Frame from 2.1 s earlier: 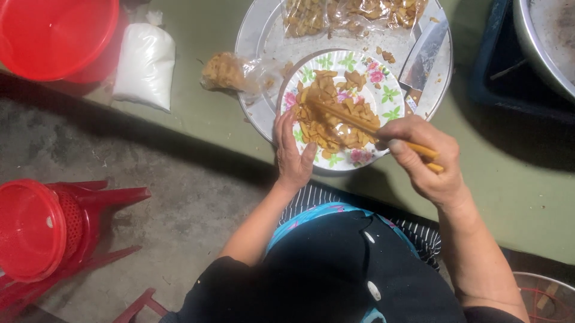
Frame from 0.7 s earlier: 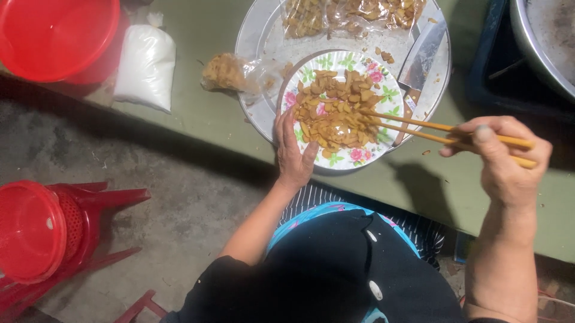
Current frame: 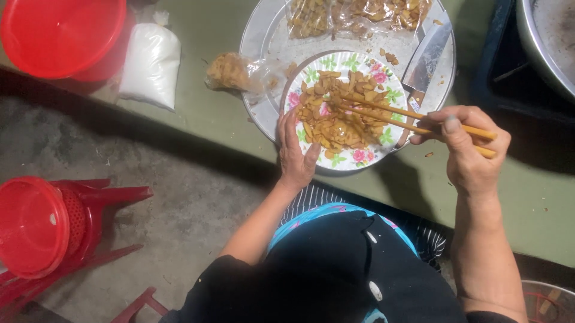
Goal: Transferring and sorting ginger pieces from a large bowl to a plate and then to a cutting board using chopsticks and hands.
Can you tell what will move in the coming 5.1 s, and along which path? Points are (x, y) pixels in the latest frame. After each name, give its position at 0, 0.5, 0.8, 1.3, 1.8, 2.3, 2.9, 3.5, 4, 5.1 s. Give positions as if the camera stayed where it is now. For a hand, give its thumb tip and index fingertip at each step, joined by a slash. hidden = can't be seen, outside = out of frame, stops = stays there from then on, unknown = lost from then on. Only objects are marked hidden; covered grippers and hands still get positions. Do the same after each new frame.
floral plate of ginger slices: (346, 111) (346, 111) (346, 111) (348, 112) (351, 94) (344, 87) (256, 41) (257, 60) (326, 92) outside
pair of wooden chopsticks: (418, 123) (415, 124) (422, 149) (424, 141) (494, 128) (488, 127) (493, 167) (482, 165) (477, 134) (450, 170)
left hand: (316, 144)/(295, 112) (313, 145)/(291, 113) (303, 138)/(277, 110) (294, 128)/(290, 112) (297, 113)/(293, 88) (287, 105)/(282, 85) (210, 82)/(199, 58) (217, 105)/(200, 80) (275, 126)/(264, 101) outside
right hand: (446, 119)/(432, 117) (441, 121)/(428, 121) (462, 144)/(448, 144) (458, 139)/(442, 136) outside/(549, 142) outside/(528, 128) (554, 170)/(526, 168) (525, 163)/(502, 163) (566, 138)/(518, 134) (519, 177)/(495, 175)

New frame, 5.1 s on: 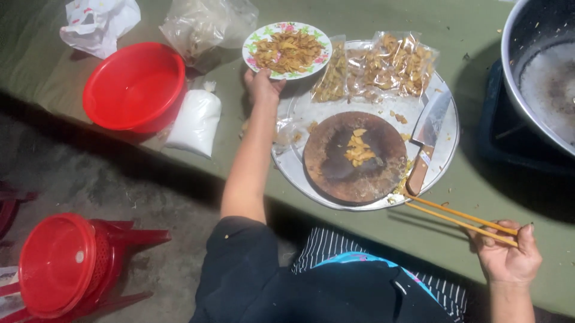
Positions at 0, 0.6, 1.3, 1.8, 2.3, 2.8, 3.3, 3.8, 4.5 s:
floral plate of ginger slices: (287, 50) (295, 41) (295, 37) (287, 44) stops
pair of wooden chopsticks: (462, 220) (468, 222) (469, 218) (465, 217) (498, 195) (498, 171) (461, 158) (438, 146) (436, 150)
left hand: (269, 74)/(254, 67) (279, 61)/(263, 59) (273, 42)/(272, 48) (251, 112)/(231, 99) (301, 170)/(280, 153) (303, 169)/(283, 151) (306, 164)/(289, 147) (309, 164)/(291, 147) (302, 165)/(283, 148)
right hand: (531, 227)/(507, 225) (536, 228)/(512, 227) (540, 232)/(514, 227) (540, 233)/(509, 227) (560, 232)/(527, 213) (549, 193)/(522, 181) (500, 165)/(479, 161) (478, 155)/(463, 156) (499, 169)/(465, 161)

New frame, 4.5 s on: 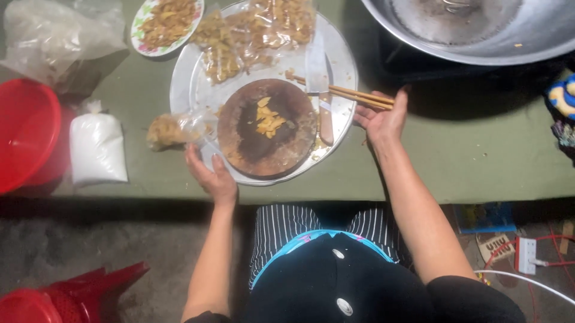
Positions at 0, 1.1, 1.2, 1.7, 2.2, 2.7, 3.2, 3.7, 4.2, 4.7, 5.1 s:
small open plastic bag of ginger: (179, 130) (179, 130) (179, 130) (179, 130) (179, 130) (154, 138) (158, 138) (155, 139) (153, 139) (149, 137) (162, 133)
small handful of ginger slices: hidden hidden hidden hidden hidden hidden hidden hidden hidden (191, 117) (231, 124)
left hand: (214, 156)/(189, 146) (206, 163)/(200, 149) (208, 160)/(201, 150) (209, 159)/(200, 152) (205, 145)/(199, 137) (203, 137)/(200, 143) (187, 144)/(174, 138) (168, 143)/(164, 138) (165, 140)/(165, 137) (186, 124)/(187, 129) (238, 127)/(229, 131)
right hand: (403, 90)/(375, 93) (401, 90)/(362, 98) (396, 90)/(362, 100) (368, 95)/(362, 98) (370, 95)/(361, 101) (367, 97)/(359, 103) stops

